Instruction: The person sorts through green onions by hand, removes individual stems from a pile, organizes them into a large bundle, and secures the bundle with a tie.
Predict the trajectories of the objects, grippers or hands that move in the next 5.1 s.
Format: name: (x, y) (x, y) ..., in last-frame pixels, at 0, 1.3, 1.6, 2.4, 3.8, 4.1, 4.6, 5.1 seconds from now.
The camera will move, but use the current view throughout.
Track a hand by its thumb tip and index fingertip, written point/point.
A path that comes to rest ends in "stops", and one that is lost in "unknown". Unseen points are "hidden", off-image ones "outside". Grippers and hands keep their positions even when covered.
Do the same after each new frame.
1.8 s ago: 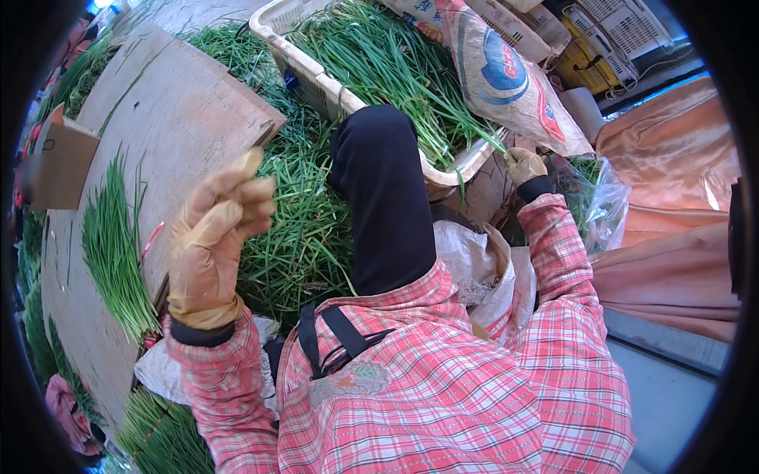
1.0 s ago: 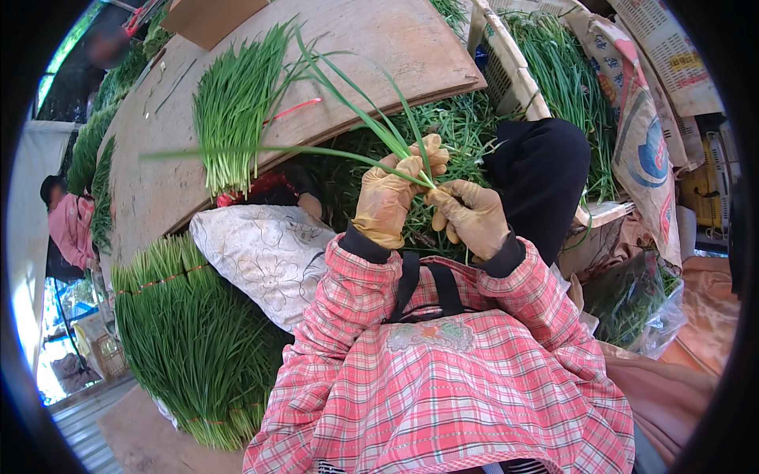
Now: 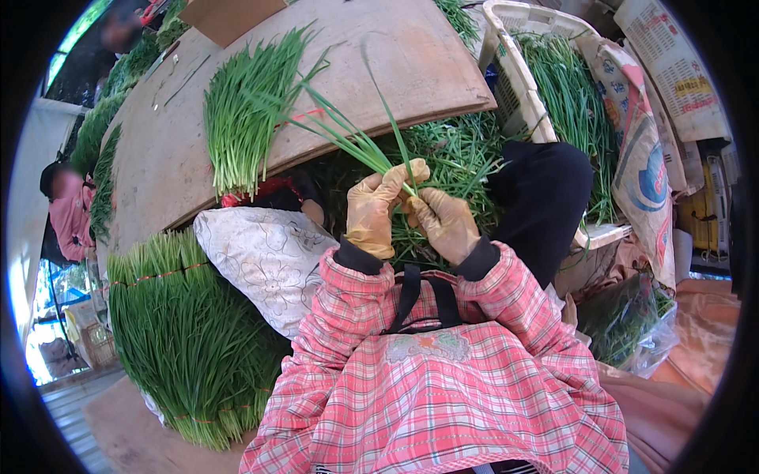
small sprig of green onions: (362, 146) (339, 140) (379, 136) (362, 133) (252, 135) hidden hidden hidden
left hand: (402, 172)/(414, 172) (350, 145)/(367, 136) (394, 161)/(415, 153) (381, 132)/(391, 126) (230, 154)/(233, 137) (232, 152)/(229, 125) (375, 223)/(382, 198) (385, 239)/(392, 219)
right hand: (414, 203)/(410, 207) (444, 273)/(439, 286) (434, 219)/(431, 203) (459, 198)/(454, 196) (584, 200)/(574, 204) (582, 205)/(599, 201) (582, 171)/(585, 178) (588, 183)/(594, 189)

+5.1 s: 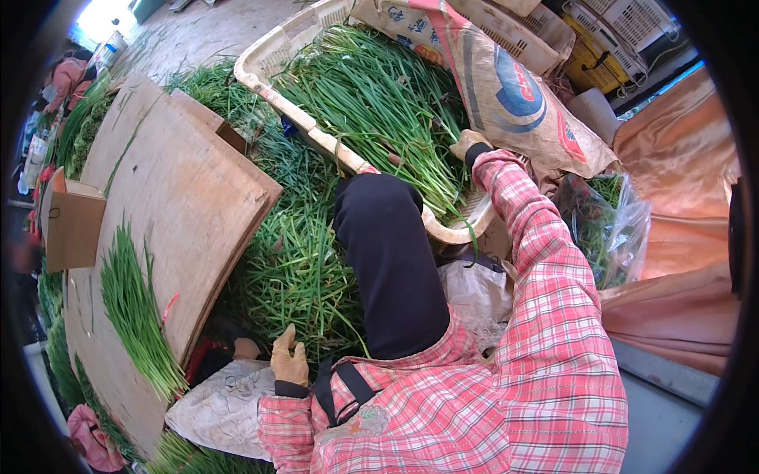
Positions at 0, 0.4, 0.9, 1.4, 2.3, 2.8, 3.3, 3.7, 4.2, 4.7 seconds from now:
large bunch of green onions: hidden hidden hidden hidden (379, 106) (380, 103) (414, 117) (380, 113) (195, 175) (231, 234)
left hand: (299, 347)/(291, 328) (302, 346)/(293, 327) (303, 344)/(295, 326) (309, 340)/(301, 327) (306, 341)/(300, 330) (307, 341)/(299, 330) (281, 295)/(283, 276) (357, 168)/(371, 172) (232, 254)/(230, 224) (267, 291)/(268, 270)
right hand: (449, 147)/(461, 145) (438, 166)/(453, 152) (412, 172)/(428, 156) (409, 192)/(419, 146) (441, 161)/(454, 118) (443, 161)/(445, 121) (471, 135)/(462, 133) (436, 154)/(422, 146) (238, 259)/(237, 229) (275, 284)/(279, 262)

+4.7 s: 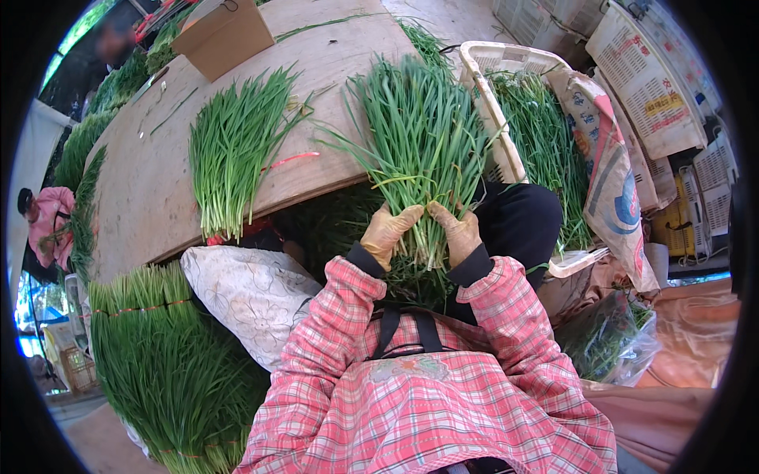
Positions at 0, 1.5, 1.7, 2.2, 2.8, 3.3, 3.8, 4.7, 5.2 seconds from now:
large bunch of green onions: (421, 148) (399, 156) (427, 149) (527, 110) (477, 204) (397, 190) (365, 192) (330, 207) (311, 172)
smaller bunch of green onions: hidden hidden (360, 143) (341, 116) (425, 127) (425, 127) (425, 127) (425, 127) (371, 105)
left hand: (417, 208)/(417, 196) (394, 217)/(392, 202) (372, 188)/(372, 176) (332, 163)/(315, 146) (452, 181)/(476, 183) (295, 120)/(389, 79) (333, 101)/(364, 77) (301, 100)/(306, 136) (325, 156)/(322, 167)
right hand: (433, 207)/(436, 196) (399, 222)/(406, 193) (431, 201)/(430, 190) (523, 180)/(518, 161) (447, 309)/(455, 274) (432, 330)/(425, 289) (421, 298)/(409, 261) (411, 294)/(406, 241) (323, 199)/(319, 190)

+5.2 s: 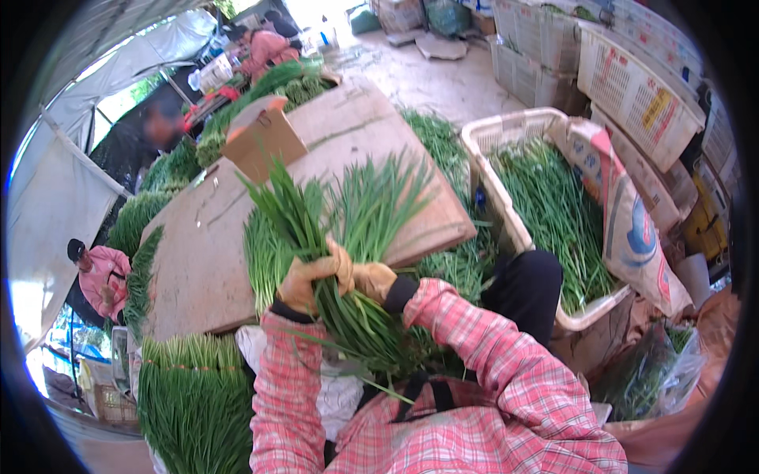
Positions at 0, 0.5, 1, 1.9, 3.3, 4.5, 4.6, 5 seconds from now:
large bunch of green onions: (326, 273) (274, 322) (282, 339) (259, 328) (285, 375) (297, 389) (303, 389) (318, 387)
smaller bunch of green onions: (374, 213) (374, 223) (373, 215) (358, 249) stops
left hand: (334, 261)/(335, 268) (262, 313)/(271, 300) (259, 338)/(270, 327) (254, 359)/(293, 332) (197, 374)/(204, 383) (227, 375)/(233, 373) (225, 376)/(232, 375) (223, 378)/(232, 384)
right hand: (351, 290)/(348, 283) (406, 247)/(412, 247) (362, 271)/(351, 264) (289, 284)/(255, 242) (464, 314)/(464, 308) (333, 362)/(341, 356) (354, 334)/(354, 335) (375, 352)/(369, 328)

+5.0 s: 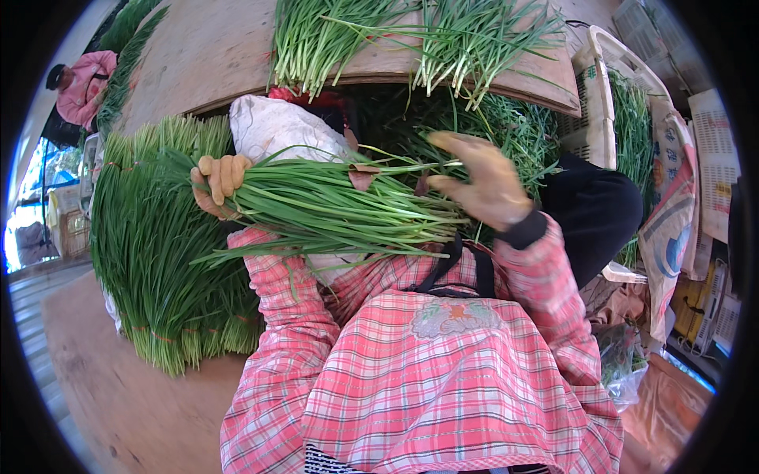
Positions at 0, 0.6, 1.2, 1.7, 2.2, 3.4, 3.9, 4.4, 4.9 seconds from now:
large bunch of green onions: (326, 204) (323, 210) (323, 212) (323, 213) (322, 210) (317, 213) (322, 213) (321, 213) (312, 212)
left hand: (193, 173)/(204, 182) (191, 184)/(202, 192) (210, 210)/(202, 194) (194, 180)/(205, 189) (195, 178)/(205, 186) (202, 212)/(202, 197) (202, 206)/(204, 188) (195, 181)/(205, 184) (200, 172)/(208, 173)
right hand: (435, 181)/(438, 146) (456, 179)/(463, 145) (454, 177)/(463, 157) (459, 198)/(462, 193) (391, 164)/(389, 161) (508, 183)/(504, 173) (401, 194)/(386, 187) (430, 102)/(431, 100) (375, 195)/(370, 187)

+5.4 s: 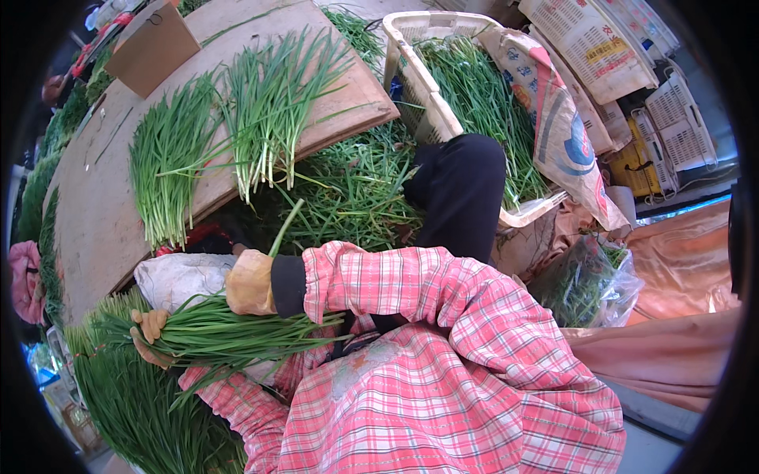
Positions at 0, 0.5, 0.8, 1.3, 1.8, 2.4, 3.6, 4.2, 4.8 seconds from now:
large bunch of green onions: (225, 332) (240, 325) (236, 325) (235, 327) (231, 329) (229, 327) (228, 314) stops
left hand: (132, 329)/(136, 320) (137, 319)/(144, 331) (138, 339)/(142, 335) (140, 342)/(144, 338) (138, 337)/(142, 331) (141, 339)/(139, 325) (134, 327)/(136, 308) (135, 332)/(135, 322) (137, 323)/(140, 314)
right hand: (251, 303)/(253, 293) (293, 234)/(288, 230) (343, 247)/(344, 239) (280, 277)/(277, 277) (261, 295)/(245, 292) (356, 243)/(347, 229) (335, 242)/(343, 236) (326, 251)/(326, 246) (309, 275)/(292, 254)

